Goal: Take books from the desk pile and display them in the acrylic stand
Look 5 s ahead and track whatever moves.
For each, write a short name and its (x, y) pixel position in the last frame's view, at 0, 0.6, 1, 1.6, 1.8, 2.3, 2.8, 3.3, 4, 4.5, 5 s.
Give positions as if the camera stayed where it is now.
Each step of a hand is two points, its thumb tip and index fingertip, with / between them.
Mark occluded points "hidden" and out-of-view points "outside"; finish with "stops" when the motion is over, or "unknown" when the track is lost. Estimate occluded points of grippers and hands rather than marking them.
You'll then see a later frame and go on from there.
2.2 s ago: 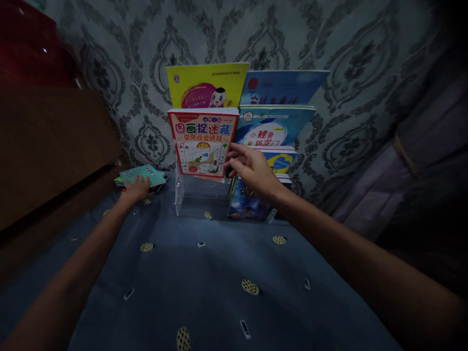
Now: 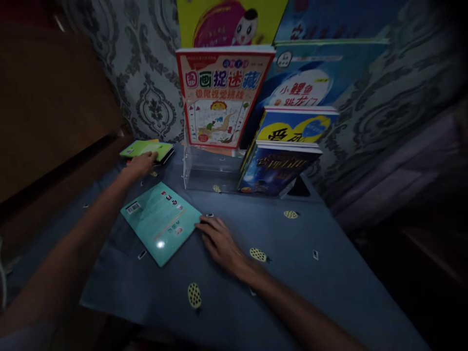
teal Journey to the West book: (162, 220) (172, 235) (203, 246) (219, 244) stops
left hand: (154, 167)/(157, 159) (157, 209)/(156, 201) (201, 213)/(202, 204) (209, 222)/(214, 212) (209, 221)/(211, 208) (212, 219)/(212, 204) (229, 228)/(235, 214) (245, 267)/(259, 252) (242, 295)/(268, 292) (241, 298)/(259, 294) (206, 299)/(230, 293)
right hand: (203, 236)/(191, 227) (205, 260)/(197, 245) (239, 290)/(225, 277) (215, 228)/(205, 215) (221, 215)/(213, 204) (238, 212)/(229, 201) (239, 209)/(230, 198) (240, 210)/(230, 199) (234, 216)/(228, 201) (238, 238)/(231, 218) (249, 275)/(240, 243)

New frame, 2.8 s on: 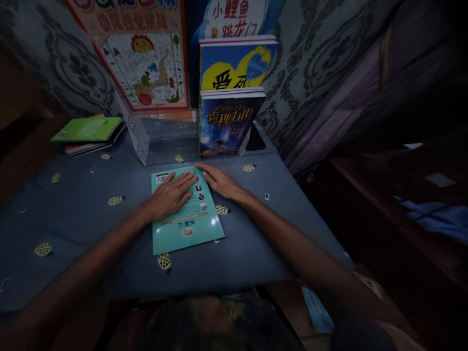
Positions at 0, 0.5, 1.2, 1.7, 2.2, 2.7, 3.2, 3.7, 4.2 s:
left hand: (192, 192)/(198, 178) (208, 221)/(220, 205) (207, 244)/(228, 235) (206, 247)/(221, 239) (175, 258)/(195, 246) (149, 263)/(171, 251) (147, 264)/(166, 250) stops
right hand: (200, 173)/(191, 164) (202, 173)/(192, 165) (197, 180)/(190, 168) (201, 199)/(194, 182) (212, 227)/(201, 203) (213, 236)/(200, 214) (191, 259)/(174, 243) (156, 212)/(144, 208) (159, 197)/(150, 185)

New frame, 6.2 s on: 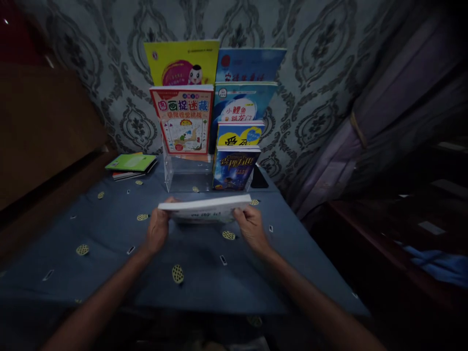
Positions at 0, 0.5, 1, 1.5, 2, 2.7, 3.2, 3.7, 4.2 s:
teal Journey to the West book: (204, 210) (202, 202) (196, 220) (194, 223) (195, 226) (191, 226) (191, 225) (189, 224) (173, 226)
left hand: (163, 201)/(180, 208) (174, 189)/(186, 190) (180, 209)/(180, 217) (175, 206)/(177, 202) (175, 207)/(179, 199) (183, 207)/(189, 199) (209, 217)/(217, 212) (217, 268)/(218, 248) (196, 238)/(198, 230)
right hand: (231, 207)/(221, 209) (223, 196)/(212, 193) (208, 208)/(208, 220) (204, 215)/(199, 214) (198, 205)/(194, 197) (212, 196)/(206, 190) (212, 194)/(206, 190) (213, 196)/(206, 192) (211, 208)/(203, 205)

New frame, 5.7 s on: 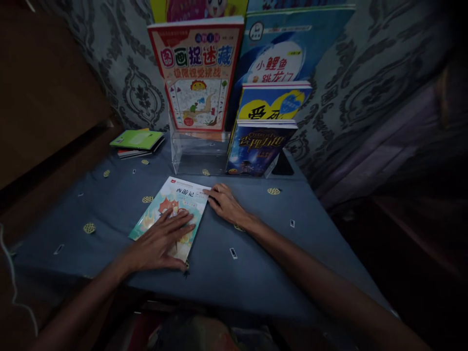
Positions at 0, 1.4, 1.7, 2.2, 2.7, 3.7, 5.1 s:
teal Journey to the West book: (173, 216) (175, 205) (178, 205) (178, 205) (177, 207) (221, 211) (202, 214)
left hand: (185, 267)/(197, 224) (184, 232)/(195, 220) (201, 202)/(207, 192) (203, 191)/(208, 182) (167, 182)/(167, 176) (174, 201)/(184, 198) (217, 191)/(229, 184)
right hand: (207, 198)/(199, 193) (194, 242)/(188, 241) (195, 243)/(188, 243) (195, 241)/(189, 243) (193, 241)/(190, 242) (223, 189)/(204, 191) (226, 194)/(226, 189)

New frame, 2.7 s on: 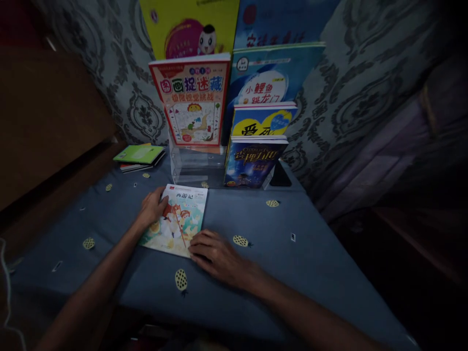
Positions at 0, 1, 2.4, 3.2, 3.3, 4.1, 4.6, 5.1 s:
teal Journey to the West book: (175, 219) (217, 224) (201, 227) stops
left hand: (166, 195)/(166, 189) (169, 217)/(180, 212) (215, 203)/(228, 195) (218, 204)/(228, 204) (219, 210)/(230, 210) (218, 275)/(235, 273) (193, 236)/(203, 221) (170, 237)/(181, 225)
right hand: (190, 256)/(188, 256) (220, 202)/(202, 203) (224, 206)/(224, 201) (231, 204)/(223, 188) (231, 204)/(222, 189) (228, 206)/(221, 193) (219, 211)/(218, 199) (219, 211)/(217, 200)

